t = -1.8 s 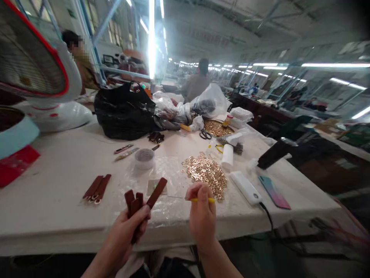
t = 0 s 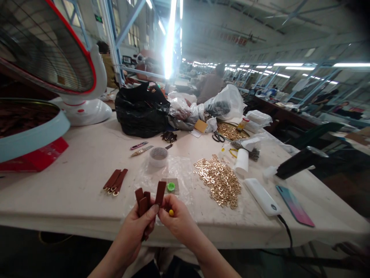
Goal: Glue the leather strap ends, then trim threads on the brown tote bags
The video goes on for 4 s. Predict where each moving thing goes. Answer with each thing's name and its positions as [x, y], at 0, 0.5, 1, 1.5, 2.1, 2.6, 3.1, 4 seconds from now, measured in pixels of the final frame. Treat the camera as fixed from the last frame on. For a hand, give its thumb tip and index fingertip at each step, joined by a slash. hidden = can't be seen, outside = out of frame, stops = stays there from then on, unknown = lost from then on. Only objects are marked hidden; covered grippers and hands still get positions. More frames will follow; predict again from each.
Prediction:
yellow-handled awl: [171, 212] [173, 218] [170, 222] [173, 210] [169, 225] [180, 225] [204, 183] [194, 212]
bunch of brown leather straps: [143, 205] [145, 207] [143, 207] [104, 181] [146, 197] [157, 206] [147, 200] [163, 217]
brown leather strap: [160, 194] [157, 194] [157, 195] [115, 174] hidden hidden hidden hidden
brown leather strap: hidden hidden hidden hidden hidden [153, 202] [146, 200] [169, 210]
left hand: [159, 204]/[153, 206] [161, 206]/[154, 209] [162, 207]/[154, 212] [116, 182]/[110, 186] [155, 191]/[154, 186] [171, 204]/[164, 210] [163, 200]/[157, 203] [174, 217]/[174, 215]
right hand: [157, 212]/[161, 211] [159, 218]/[163, 214] [161, 218]/[161, 217] [162, 206]/[162, 200] [157, 220]/[163, 229] [170, 217]/[172, 221] [207, 183]/[205, 182] [184, 210]/[182, 206]

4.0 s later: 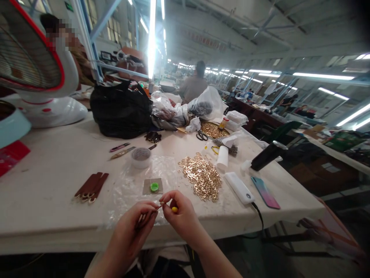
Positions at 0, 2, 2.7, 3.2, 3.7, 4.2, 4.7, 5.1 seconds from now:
yellow-handled awl: [174, 209] [162, 225] [165, 217] [167, 217] [167, 212] [169, 210] [167, 210] [166, 217]
bunch of brown leather straps: [142, 219] [134, 209] [135, 213] [135, 213] [146, 218] [144, 217] [141, 216] [141, 214]
brown leather strap: [149, 211] [130, 220] [133, 204] [147, 197] [158, 207] [163, 196] [163, 200] [164, 205]
left hand: [154, 216]/[154, 214] [151, 211]/[146, 212] [150, 208]/[142, 217] [152, 208]/[145, 220] [156, 221]/[155, 218] [154, 218]/[152, 221] [153, 217]/[150, 220] [154, 214]/[151, 215]
right hand: [165, 208]/[163, 205] [155, 216]/[149, 218] [152, 213]/[154, 221] [153, 214]/[153, 217] [152, 218]/[155, 212] [154, 209]/[154, 209] [152, 210]/[154, 210] [153, 212]/[149, 210]

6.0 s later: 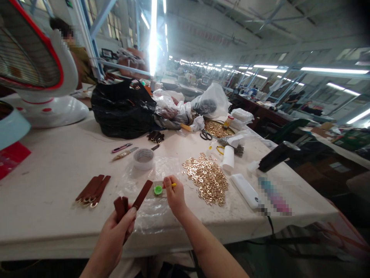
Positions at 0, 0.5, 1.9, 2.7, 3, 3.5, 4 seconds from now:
yellow-handled awl: [170, 186] [187, 200] [166, 221] [148, 233] [154, 236] [163, 237] [193, 191]
bunch of brown leather straps: [121, 212] [135, 214] [134, 226] [97, 213] [128, 212] [135, 220] [139, 218]
brown leather strap: [142, 195] [155, 193] [161, 212] hidden hidden hidden hidden
left hand: [138, 207]/[132, 211] [151, 208]/[147, 218] [150, 227]/[146, 231] [107, 204]/[111, 198] [135, 203]/[136, 198] [152, 206]/[144, 217] [153, 211]/[149, 210]
right hand: [167, 178]/[165, 188] [199, 184]/[185, 197] [147, 226]/[148, 228] [134, 233]/[133, 234] [140, 235]/[142, 236] [157, 229]/[157, 238] [193, 191]/[191, 190]

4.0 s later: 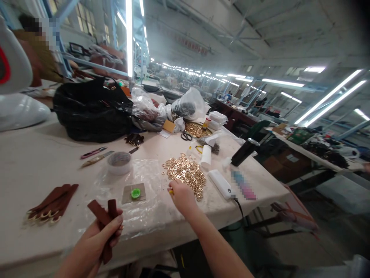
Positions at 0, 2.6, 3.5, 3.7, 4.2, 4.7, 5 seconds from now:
yellow-handled awl: [171, 192] hidden [144, 224] [149, 228] [148, 222] [147, 229] [151, 224]
bunch of brown leather straps: [110, 226] [106, 232] [115, 231] [117, 231] [116, 232] [115, 232] [120, 229]
brown leather strap: [101, 214] [114, 216] [141, 209] [148, 212] [144, 205] [147, 211] [146, 210]
left hand: [125, 216]/[122, 216] [126, 234]/[127, 232] unknown

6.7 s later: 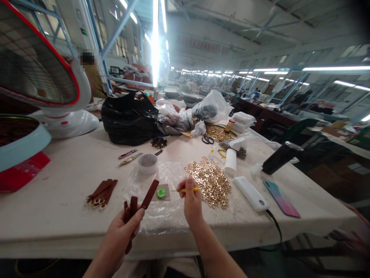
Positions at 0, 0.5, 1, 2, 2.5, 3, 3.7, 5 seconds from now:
yellow-handled awl: [186, 190] [190, 203] [177, 214] hidden hidden [170, 222] [162, 218] [156, 238]
bunch of brown leather straps: [131, 215] [136, 218] [145, 219] hidden hidden [141, 223] [135, 218] [132, 218]
brown leather strap: [150, 195] [158, 197] [169, 203] hidden hidden [166, 210] [155, 205] [136, 219]
left hand: [147, 208]/[142, 209] [152, 212]/[148, 212] [162, 220]/[157, 217] unknown
right hand: [190, 180]/[181, 190] [200, 188]/[187, 200] [163, 208]/[162, 220] unknown

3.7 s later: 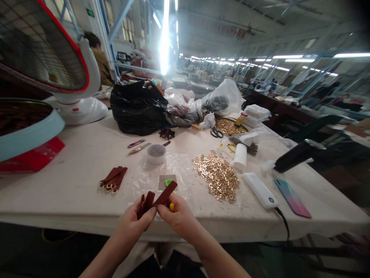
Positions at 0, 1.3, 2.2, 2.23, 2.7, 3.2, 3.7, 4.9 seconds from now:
yellow-handled awl: [172, 206] [165, 223] [174, 213] [172, 211] [184, 207] [192, 203] [190, 203] [186, 208]
bunch of brown leather straps: [146, 205] [143, 204] [103, 178] [108, 180] [152, 191] [158, 196] [164, 204] [157, 203]
brown leather strap: [165, 194] [147, 205] [118, 167] [118, 167] hidden hidden hidden hidden
brown leather strap: hidden hidden hidden hidden [163, 189] [177, 188] [180, 189] [187, 199]
left hand: [161, 207]/[156, 204] [147, 193]/[148, 194] [122, 171]/[119, 175] [127, 172]/[123, 177] [166, 192]/[159, 193] [174, 199]/[168, 198] [174, 204]/[171, 205] [173, 204]/[167, 208]
right hand: [156, 208]/[156, 206] [153, 223]/[157, 228] [159, 213]/[158, 212] [159, 211]/[157, 208] [166, 211]/[168, 206] [179, 200]/[178, 203] [177, 199]/[176, 200] [174, 202]/[172, 204]

